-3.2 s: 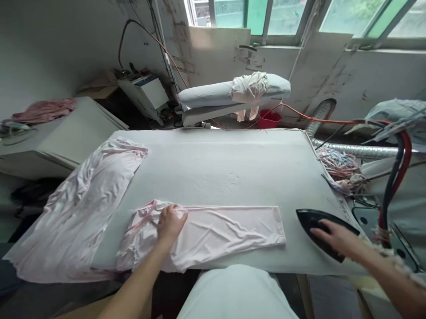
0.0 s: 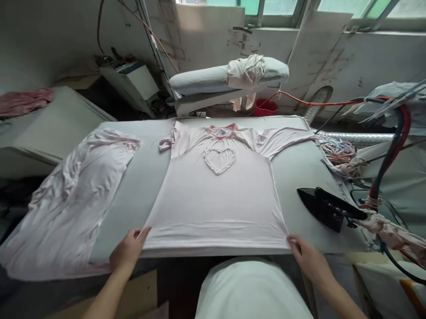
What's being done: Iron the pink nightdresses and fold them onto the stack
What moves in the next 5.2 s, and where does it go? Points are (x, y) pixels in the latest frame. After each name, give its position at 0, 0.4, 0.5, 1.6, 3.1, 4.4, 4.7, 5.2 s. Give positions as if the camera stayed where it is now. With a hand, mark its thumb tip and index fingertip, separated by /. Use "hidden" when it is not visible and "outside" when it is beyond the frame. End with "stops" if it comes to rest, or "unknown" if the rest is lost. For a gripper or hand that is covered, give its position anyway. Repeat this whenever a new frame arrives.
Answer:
black steam iron: (326, 208) (325, 214) hidden hidden (315, 171) stops
pink top with lace heart: (220, 186) (225, 189) (225, 189) (219, 188) (209, 217) (212, 217) (211, 220) (221, 216)
left hand: (148, 227)/(142, 236) (180, 227)/(165, 221) (154, 239)/(143, 234) (159, 210)/(158, 209) (229, 168)/(231, 171) (233, 168)/(234, 171) stops
right hand: (291, 244)/(287, 240) (313, 207)/(314, 201) unknown

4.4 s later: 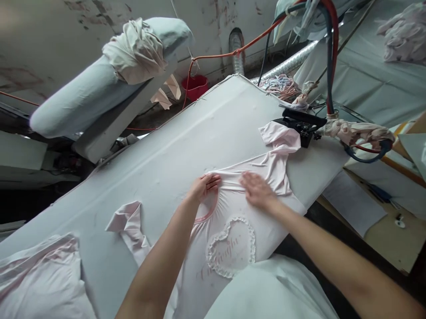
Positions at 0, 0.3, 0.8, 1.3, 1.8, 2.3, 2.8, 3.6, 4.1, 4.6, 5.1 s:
black steam iron: (301, 127) (301, 127) (301, 127) (274, 171) (259, 197) (230, 175) (216, 207) (211, 140) (216, 136) (221, 132) (221, 132)
pink top with lace heart: (230, 230) (230, 232) (238, 223) (239, 219) (236, 229) (229, 234) (234, 233) (237, 222) (205, 247) (223, 232) (226, 236)
left hand: (214, 173)/(216, 174) (213, 173)/(215, 174) (211, 171)/(214, 172) (212, 171)/(212, 174) (211, 169)/(213, 173) (179, 217)/(180, 214) (172, 217)/(172, 225) (199, 223)/(202, 220) (196, 233)/(201, 236) (175, 262)/(149, 269) (137, 294)/(118, 307)
right hand: (248, 191)/(239, 179) (268, 158)/(267, 154) (283, 129)/(282, 115) unknown

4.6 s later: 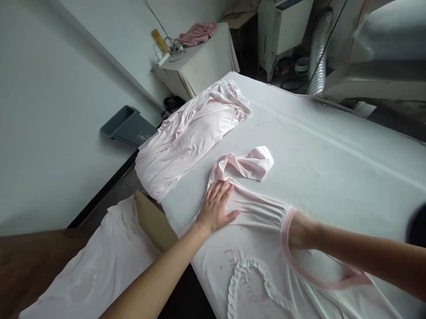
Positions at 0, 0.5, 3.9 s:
pink top with lace heart: (266, 261) (261, 261) outside
left hand: (240, 211)/(234, 186) (218, 182)/(210, 169) unknown
right hand: (282, 233)/(282, 231) (321, 229)/(339, 211) unknown

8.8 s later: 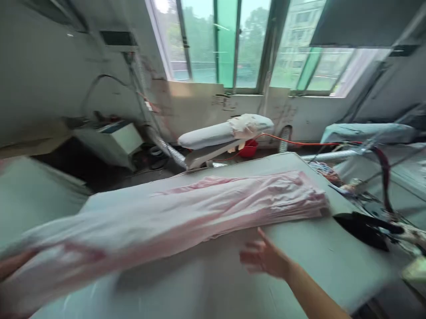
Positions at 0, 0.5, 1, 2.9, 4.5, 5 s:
black steam iron: (366, 230) (366, 230) (366, 230) (366, 230) hidden (261, 278)
single pair of pink trousers: hidden (211, 281) (241, 291) (317, 296) (284, 285) (226, 315)
right hand: (258, 230)/(249, 243) (336, 228)/(336, 230) (341, 251)/(342, 252) unknown

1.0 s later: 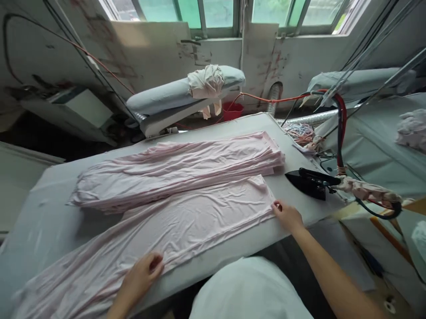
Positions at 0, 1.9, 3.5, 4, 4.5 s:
black steam iron: (310, 183) (310, 183) hidden (190, 229) (114, 269)
single pair of pink trousers: (163, 239) (226, 238) (214, 231) (157, 255) (128, 286)
left hand: (160, 260)/(159, 263) (66, 309)/(85, 290) (112, 238)/(116, 230) (110, 226)/(116, 227) outside

